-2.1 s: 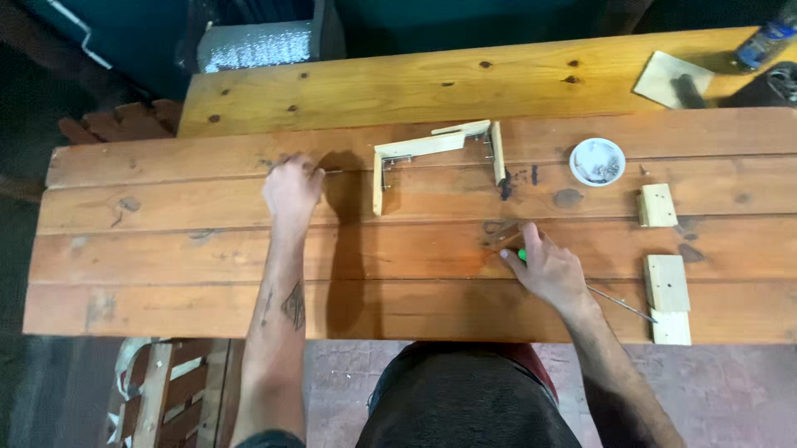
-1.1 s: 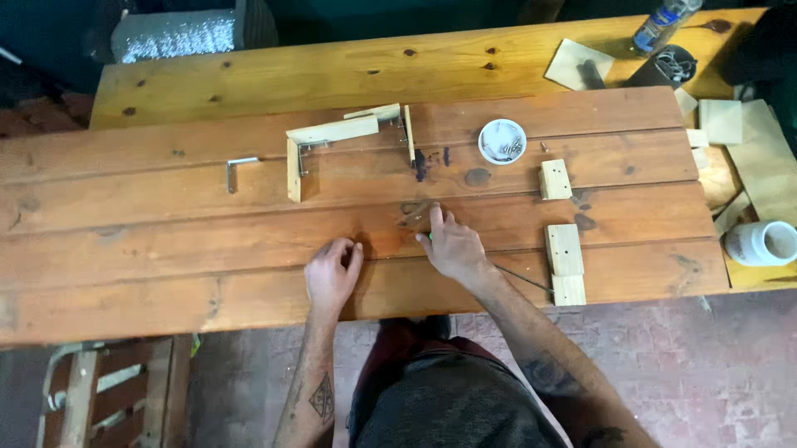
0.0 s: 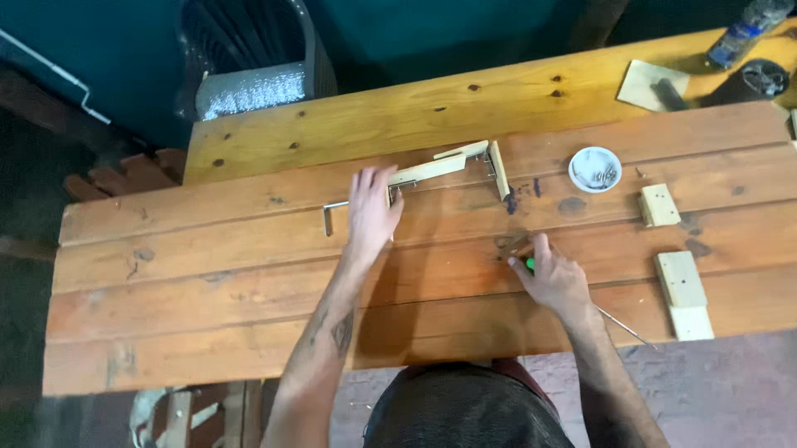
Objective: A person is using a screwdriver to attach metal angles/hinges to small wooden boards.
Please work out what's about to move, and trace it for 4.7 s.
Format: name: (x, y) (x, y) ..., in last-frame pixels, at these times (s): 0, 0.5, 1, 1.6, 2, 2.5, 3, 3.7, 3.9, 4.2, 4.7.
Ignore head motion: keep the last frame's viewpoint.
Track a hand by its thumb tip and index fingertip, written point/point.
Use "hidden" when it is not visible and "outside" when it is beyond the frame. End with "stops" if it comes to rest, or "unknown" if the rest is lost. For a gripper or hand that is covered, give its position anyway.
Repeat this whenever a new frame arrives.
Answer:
green and black screwdriver: (583, 300) (592, 302) (597, 289) (593, 267) (595, 265) (597, 267) (585, 243) (560, 244) (555, 240) (552, 245) (548, 253)
long wooden board with holes: (426, 171) (437, 186) (485, 259) (495, 258) (497, 261) (499, 257) (508, 247) stops
short wooden board with metal bracket: (389, 209) (395, 235) (439, 295) (450, 278) (449, 262) (455, 258) (461, 248) stops
left hand: (396, 193)/(395, 169) (413, 200)/(419, 186) (475, 267)/(489, 250) (465, 229)/(475, 227) (479, 297)/(459, 240) (489, 275)/(469, 248) (499, 266)/(475, 239) stops
right hand: (515, 262)/(535, 248) (526, 262)/(543, 247) (517, 284)/(520, 257) (530, 274)/(520, 247) (524, 276)/(519, 252) (523, 272)/(519, 252) (572, 242)/(584, 224) (533, 240)/(556, 216) (538, 234)/(556, 198) (538, 245)/(547, 226) (542, 257)/(537, 241)

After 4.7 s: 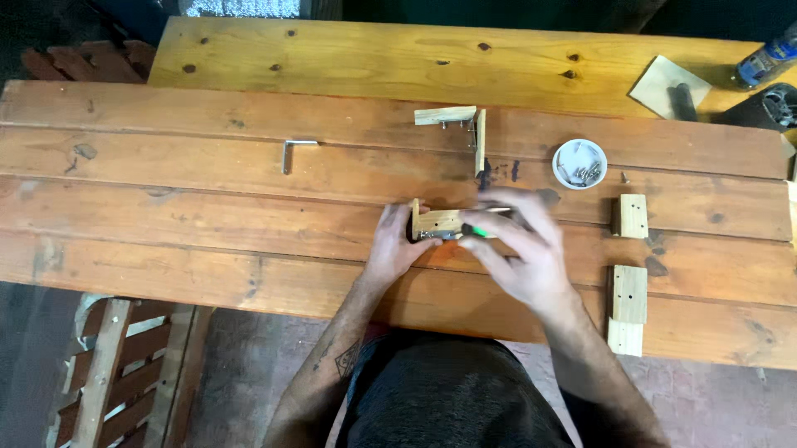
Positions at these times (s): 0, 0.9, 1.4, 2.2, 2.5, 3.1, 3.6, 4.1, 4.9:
green and black screwdriver: (472, 230) (473, 235) (478, 238) (484, 236) (511, 220) (526, 258) (642, 209) (596, 179) (470, 225)
long wooden board with holes: (457, 223) (456, 223) (461, 221) (463, 223) (465, 225) (471, 227) (473, 232) (471, 232) (466, 233)
right hand: (466, 234)/(464, 215) (486, 239)/(460, 220) (489, 245)/(479, 227) (498, 241)/(480, 220) (502, 220)/(488, 191) (459, 240)/(465, 235) (584, 165)/(583, 156) (584, 183)/(585, 133) (463, 224)/(476, 201)

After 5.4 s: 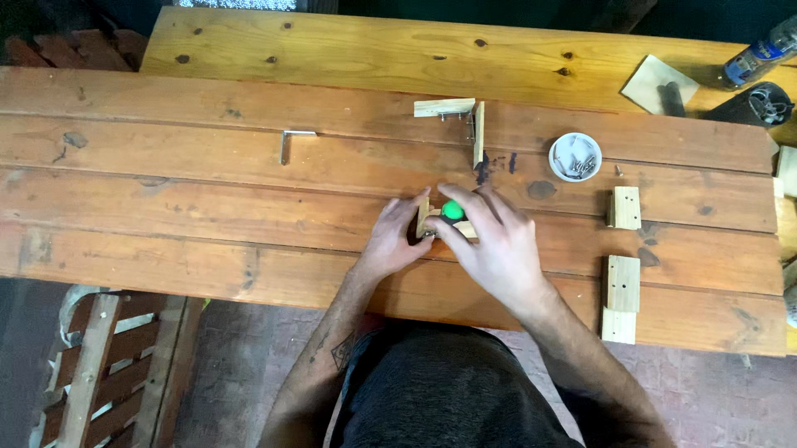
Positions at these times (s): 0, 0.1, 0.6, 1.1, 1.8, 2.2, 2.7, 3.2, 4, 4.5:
green and black screwdriver: (448, 215) (457, 210) (436, 216) (436, 227) (448, 222) (455, 213) (453, 222) (480, 208) (502, 244) (510, 257)
left hand: (431, 240)/(433, 188) (431, 240)/(432, 188) (433, 240)/(428, 205) (438, 238)/(431, 203) (434, 239)/(432, 192) stops
right hand: (436, 217)/(444, 188) (441, 213)/(446, 177) (424, 222)/(421, 197) (427, 234)/(419, 211) (443, 229)/(442, 209) (452, 213)/(458, 187) (458, 219)/(440, 207) (443, 225)/(434, 212) (479, 211)/(451, 189) (440, 236)/(440, 230)

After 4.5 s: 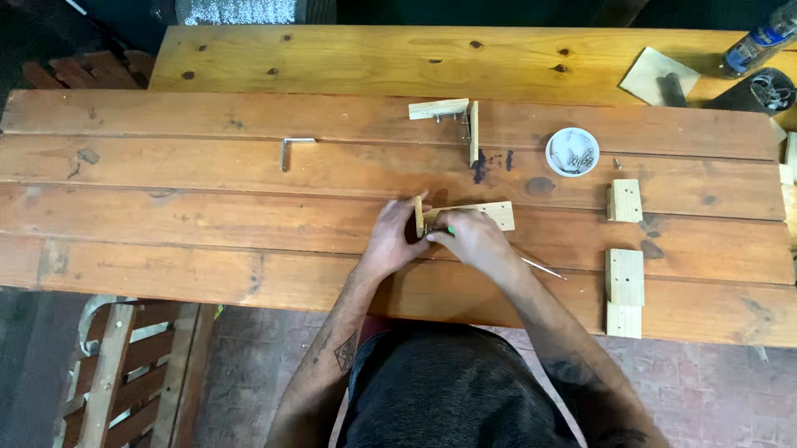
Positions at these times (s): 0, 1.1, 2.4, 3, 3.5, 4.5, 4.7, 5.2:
green and black screwdriver: (508, 254) (580, 235) (675, 375) (615, 322) (679, 354) (543, 283) (546, 276) (514, 226)
long wooden board with holes: (473, 215) (468, 220) (558, 270) (563, 280) (634, 311) (641, 330) stops
short wooden board with metal bracket: (418, 217) (388, 194) (391, 191) (409, 185) (410, 183) (455, 252) (455, 244) (456, 241)
pale wooden board with holes: (626, 277) (626, 277) (631, 266) (564, 242) (645, 259) (646, 266) stops
pale wooden board with holes: (624, 320) (624, 320) (625, 315) (632, 306) (637, 299) (647, 310) stops
left hand: (428, 242)/(429, 195) (415, 223)/(415, 197) (404, 221)/(395, 180) (403, 215)/(394, 179) (406, 221)/(389, 171) (434, 274)/(452, 236) (443, 265)/(451, 228) (439, 262)/(441, 233)
right hand: (438, 236)/(437, 230) (490, 206)/(487, 190) (606, 283)/(641, 268) (540, 267)/(566, 242) (616, 279)/(655, 263) (468, 269)/(472, 243) (472, 260)/(474, 233) (509, 235)/(498, 219)

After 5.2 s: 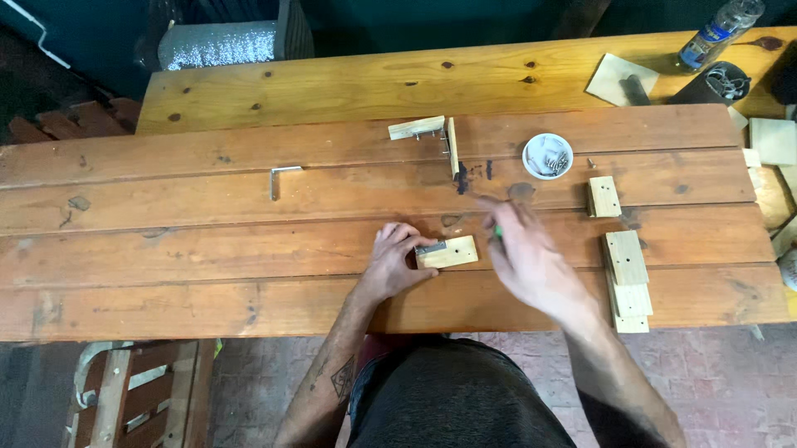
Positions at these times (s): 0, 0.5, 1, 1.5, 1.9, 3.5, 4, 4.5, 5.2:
green and black screwdriver: (498, 233) (475, 231) (468, 228) (466, 228) (472, 220) (465, 230) (471, 227) (472, 219) (452, 222)
left hand: (433, 275)/(432, 247) (438, 275)/(433, 248) (438, 275)/(434, 247) (438, 276)/(435, 250) (441, 279)/(439, 240) outside/(553, 434) (379, 218)/(385, 204) (437, 279)/(429, 231) (440, 270)/(434, 241)
right hand: (494, 242)/(483, 227) (478, 224)/(466, 218) (456, 224)/(460, 203) (453, 234)/(470, 222) (478, 222)/(477, 206) (469, 231)/(477, 216) (475, 231)/(485, 215) (475, 217)/(482, 209) (456, 226)/(451, 215)

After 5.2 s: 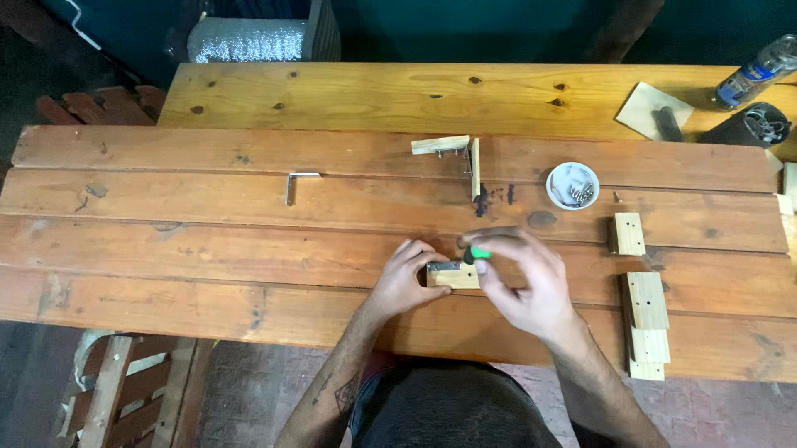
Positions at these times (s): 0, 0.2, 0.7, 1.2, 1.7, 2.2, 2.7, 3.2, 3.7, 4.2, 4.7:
green and black screwdriver: (471, 255) (473, 272) (475, 272) (488, 254) (535, 290) (610, 250) (603, 181) (484, 260) (466, 264) (462, 264) (451, 265)
right hand: (475, 260)/(471, 248) (468, 274)/(464, 268) (467, 271)/(465, 262) (496, 265)/(489, 246) (463, 270)/(463, 256) (559, 206)/(569, 210) (590, 184)/(588, 147) (479, 263)/(487, 240) (458, 269)/(465, 247) (452, 270)/(456, 249) (440, 267)/(441, 245)

